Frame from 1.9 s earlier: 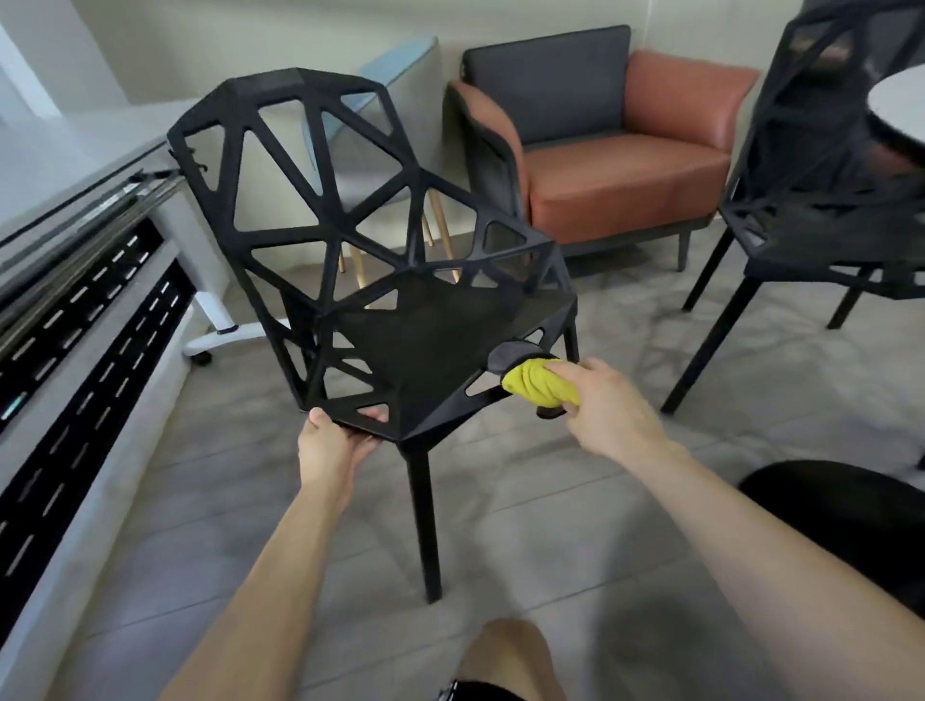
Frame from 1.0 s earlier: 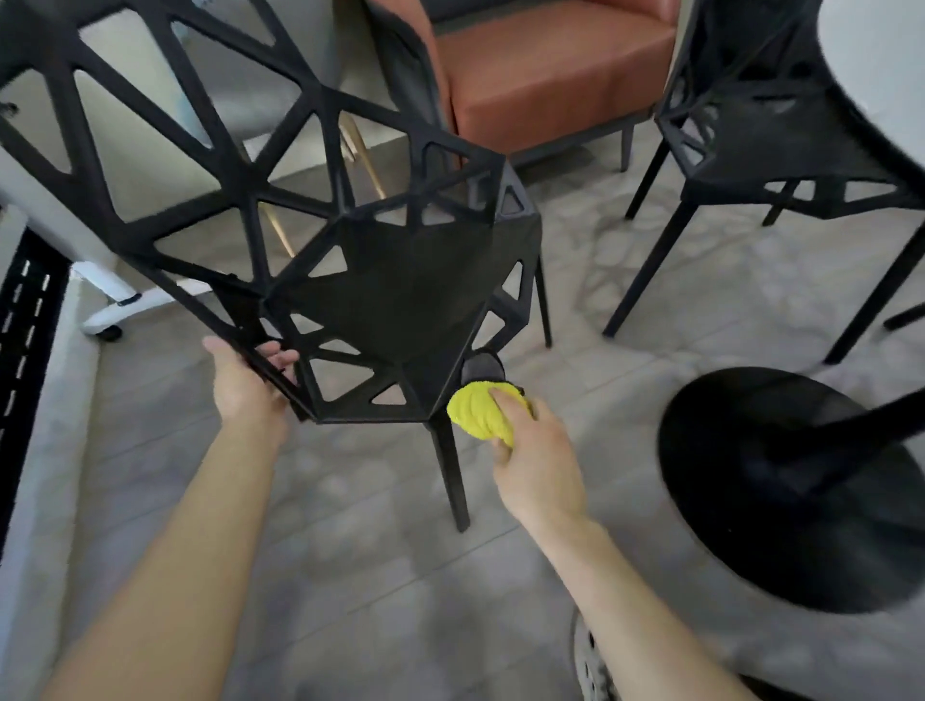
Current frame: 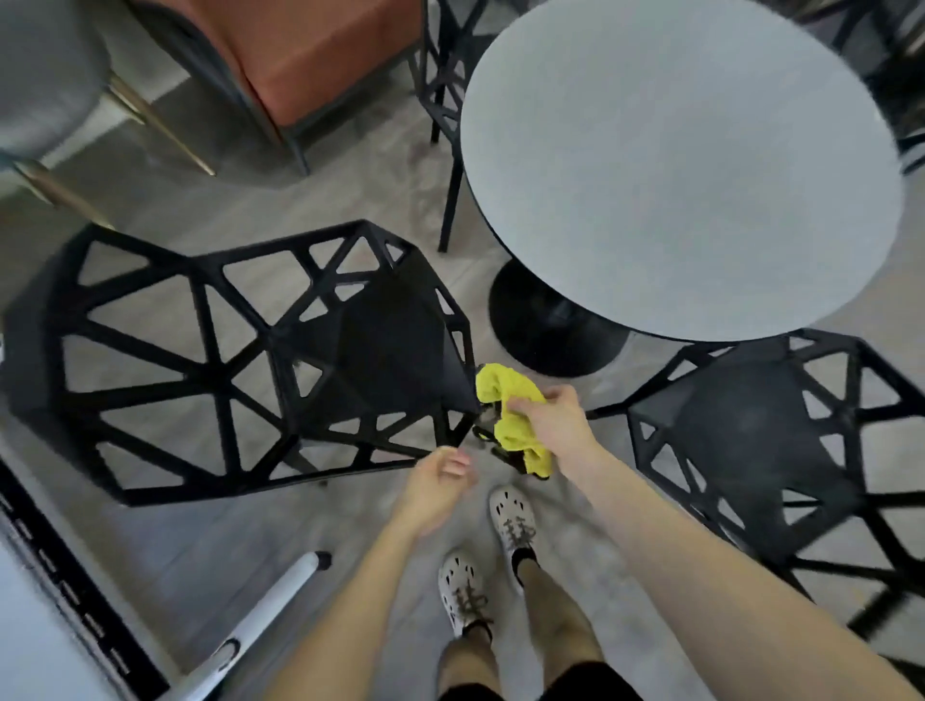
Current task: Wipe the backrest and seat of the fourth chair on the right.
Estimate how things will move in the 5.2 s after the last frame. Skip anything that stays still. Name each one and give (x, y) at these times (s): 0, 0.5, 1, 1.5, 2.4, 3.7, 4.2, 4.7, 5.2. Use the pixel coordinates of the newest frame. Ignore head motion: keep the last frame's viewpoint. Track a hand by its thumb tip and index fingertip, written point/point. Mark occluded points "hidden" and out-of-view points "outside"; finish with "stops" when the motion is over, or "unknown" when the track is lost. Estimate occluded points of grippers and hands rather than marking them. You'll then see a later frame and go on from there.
yellow cleaning cloth: (513, 416) (706, 532) outside outside outside outside outside outside (824, 596)
black lattice chair: (773, 455) (773, 455) (773, 455) (773, 455) (773, 455) (773, 455) (773, 455) (773, 455) (721, 490)
left hand: (471, 482)/(468, 470) (703, 483)/(729, 470) outside outside outside outside outside outside outside
right hand: (506, 400)/(535, 398) (737, 515)/(699, 538) outside outside outside outside outside outside (859, 604)/(797, 576)

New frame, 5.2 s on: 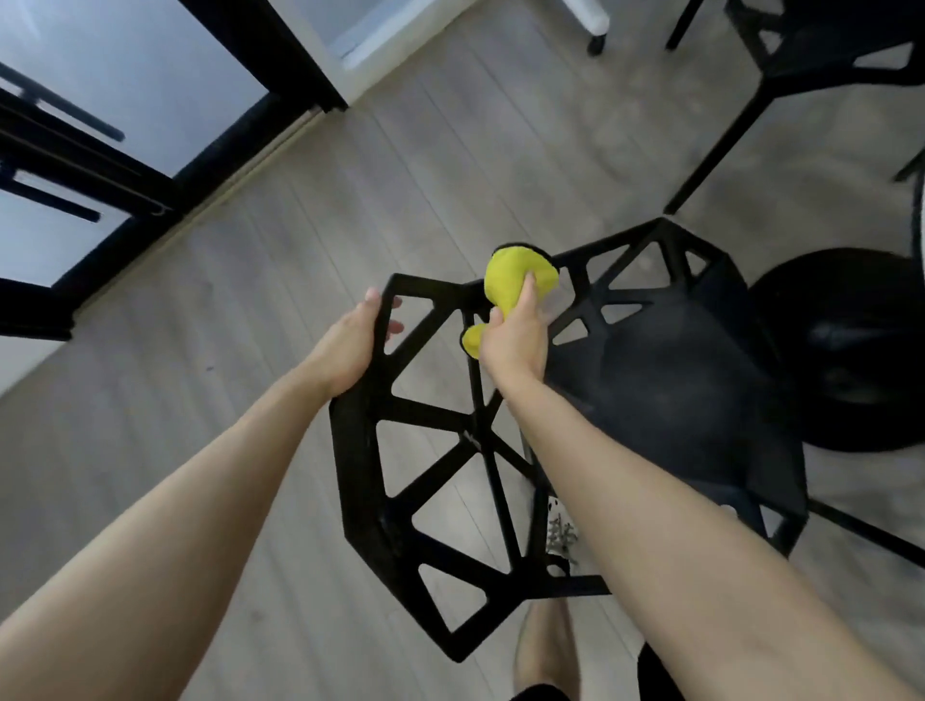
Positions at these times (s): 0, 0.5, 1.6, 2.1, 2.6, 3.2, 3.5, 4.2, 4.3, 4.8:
yellow cleaning cloth: (513, 282) (465, 293) (474, 326) (498, 407) (497, 438) (458, 418) (417, 428) (408, 275) (362, 337) (393, 469)
black lattice chair: (564, 412) (561, 424) (557, 425) (555, 422) (551, 425) (549, 427) (550, 425) (565, 421) (561, 435) (555, 434)
left hand: (371, 286)/(403, 305) (373, 286)/(399, 287) (373, 285)/(392, 281) (373, 287)/(397, 292) (374, 285)/(398, 297) (373, 288)/(401, 294) (370, 287)/(401, 299) (278, 453)/(330, 452) (296, 474)/(352, 455) (303, 488)/(343, 434)
right hand: (498, 310)/(534, 272) (453, 336)/(464, 280) (473, 373)/(472, 321) (501, 453)/(489, 404) (493, 473)/(500, 425) (474, 478)/(461, 416) (448, 499)/(406, 428) (419, 347)/(399, 271) (401, 429)/(353, 349) (433, 526)/(367, 463)

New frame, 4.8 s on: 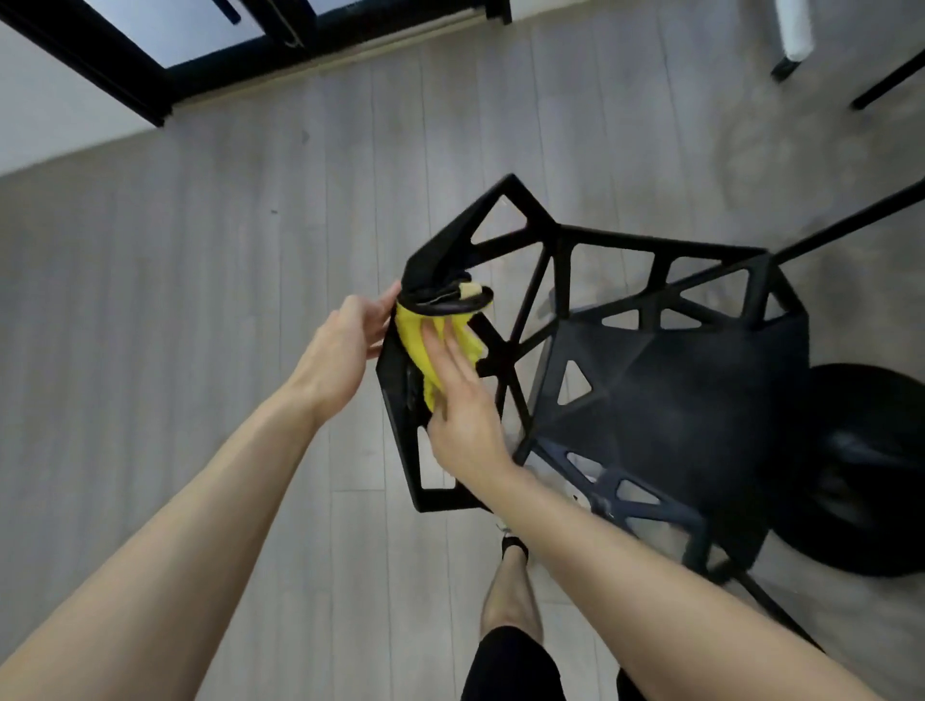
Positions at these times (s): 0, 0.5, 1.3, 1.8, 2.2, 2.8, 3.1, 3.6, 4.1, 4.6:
yellow cleaning cloth: (439, 332) (431, 359) (487, 405) (456, 352) (499, 247) (463, 198) (470, 234) (487, 380) (562, 427) (547, 379)
black lattice chair: (585, 376) (588, 383) (583, 395) (580, 395) (583, 393) (584, 391) (585, 385) (588, 391) (565, 395) (529, 444)
left hand: (367, 304)/(411, 285) (362, 298)/(413, 284) (377, 295)/(416, 273) (381, 305)/(416, 271) (374, 299)/(415, 265) (366, 304)/(409, 276) (367, 304)/(412, 284) (390, 296)/(417, 280) (437, 233)/(441, 249) (400, 263)/(408, 258)
right hand: (447, 398)/(423, 314) (462, 405)/(438, 333) (498, 420)/(504, 363) (449, 415)/(436, 346) (483, 312)/(491, 245) (452, 287)/(434, 208) (478, 318)/(469, 233) (513, 407)/(508, 350) (575, 414)/(588, 396) (553, 380)/(573, 374)

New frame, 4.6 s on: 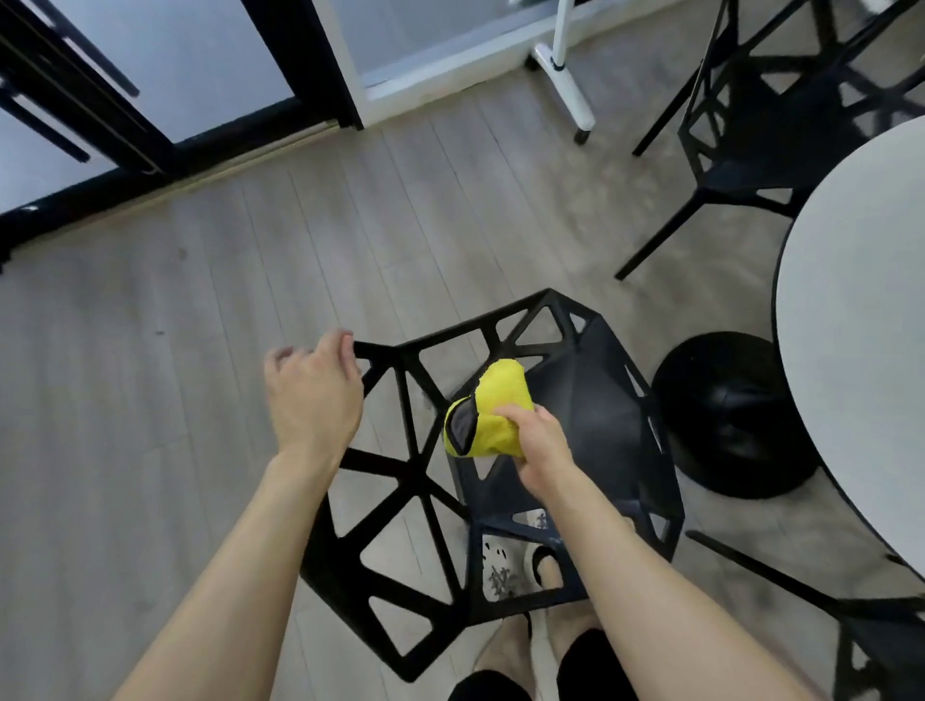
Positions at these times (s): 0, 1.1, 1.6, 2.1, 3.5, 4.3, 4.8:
yellow cleaning cloth: (488, 409) (549, 292) (584, 323) (549, 379) (529, 361) (516, 385) (481, 417)
black lattice chair: (491, 470) (518, 425) (518, 429) (512, 437) stops
left hand: (338, 343)/(342, 338) (500, 304)/(499, 329) (502, 304)/(506, 323) (502, 303)/(505, 322) (501, 302)/(507, 322) (500, 303)/(494, 325) (501, 302)/(495, 322)
right hand: (494, 407)/(508, 399) (530, 331)/(528, 288) (568, 369)/(573, 319) (524, 417)/(536, 372) (506, 381)/(516, 345) (497, 414)/(499, 373) (493, 431)/(490, 407)

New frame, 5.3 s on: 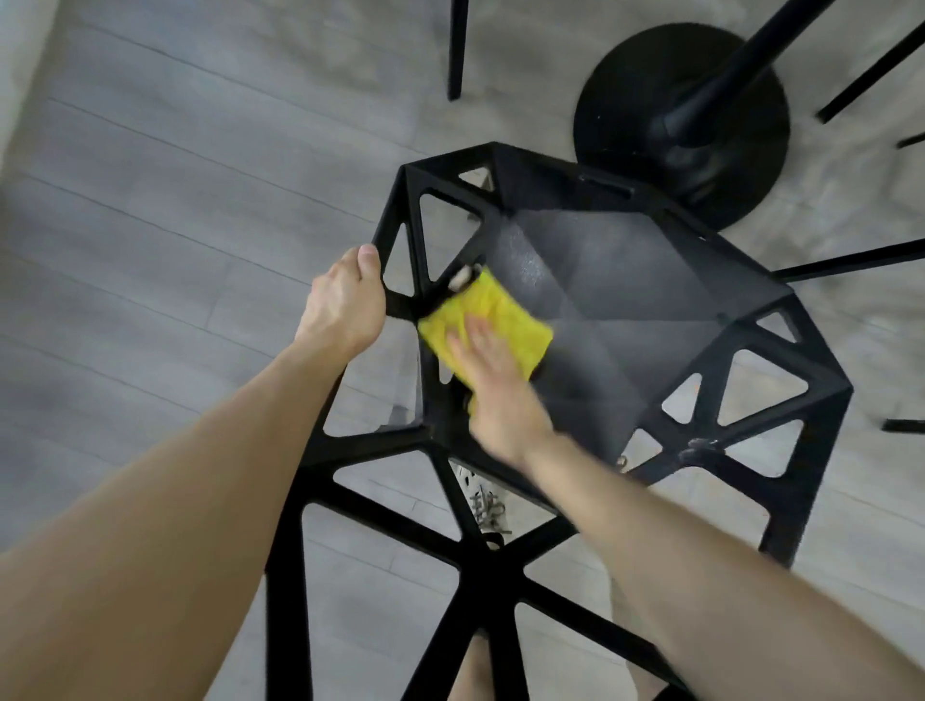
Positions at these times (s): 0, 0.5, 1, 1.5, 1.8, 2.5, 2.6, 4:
yellow cleaning cloth: (484, 327) (478, 407) (431, 177) (398, 298) (416, 337) (401, 359) (416, 340) (308, 438)
black lattice chair: (549, 412) (547, 415) (515, 436) (523, 441) (525, 441) (545, 479) (553, 503) (541, 534)
left hand: (359, 242)/(380, 266) (363, 238)/(380, 274) (302, 394)/(318, 430) (301, 389)/(317, 429) (302, 390)/(316, 433) (283, 423)/(285, 454) (206, 458)/(226, 507) (132, 581)/(217, 555)
right hand: (491, 405)/(459, 328) (498, 462)/(447, 428) (401, 249)/(413, 183) (411, 366)/(395, 281) (426, 332)/(399, 307) (436, 373)/(398, 310) (422, 339)/(422, 289) (357, 466)/(301, 432)

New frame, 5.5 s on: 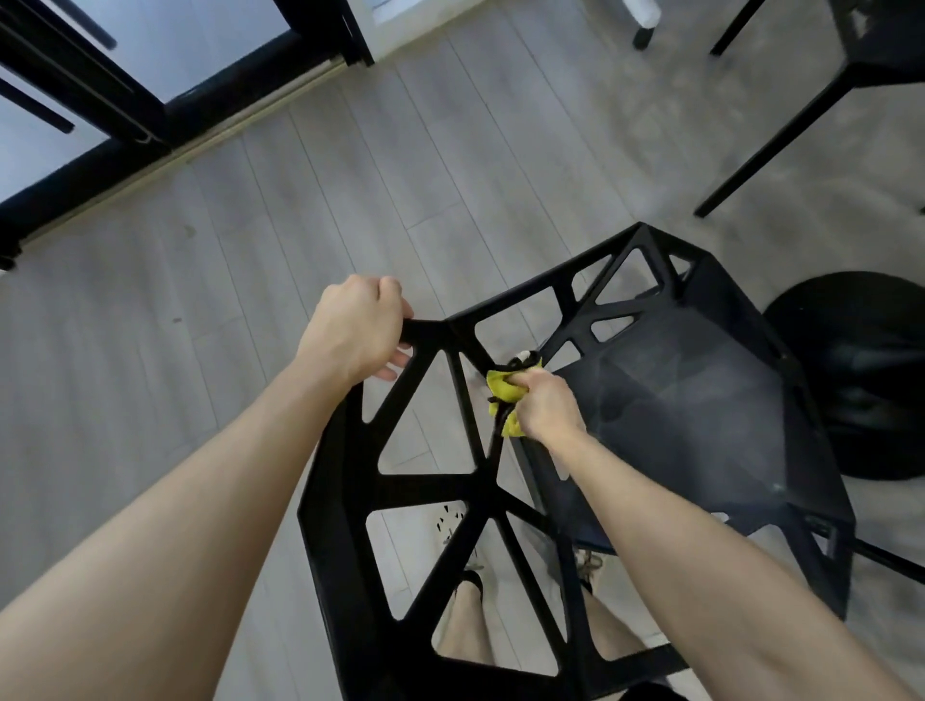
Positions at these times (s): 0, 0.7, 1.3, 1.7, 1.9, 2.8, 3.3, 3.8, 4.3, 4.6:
yellow cleaning cloth: (509, 393) (490, 336) (511, 406) (503, 439) (502, 481) (515, 603) (574, 561) (591, 630) (577, 676) outside
black lattice chair: (571, 463) (582, 485) (587, 521) (569, 556) (559, 563) (580, 559) (579, 557) (573, 564) stops
left hand: (375, 289)/(408, 318) (327, 266)/(367, 319) (285, 591)/(369, 552) (278, 652)/(346, 617) (275, 653)/(339, 626) (272, 654)/(335, 652) (273, 650)/(335, 646) (274, 650)/(332, 626) (274, 647)/(333, 624) (270, 649)/(327, 635)
right hand: (519, 396)/(501, 381) (506, 377)/(483, 317) (493, 446)/(493, 404) (508, 462)/(504, 410) (538, 501)/(503, 461) (565, 657)/(501, 624) (604, 612)/(577, 591) (606, 607)/(572, 610) outside outside/(491, 700)

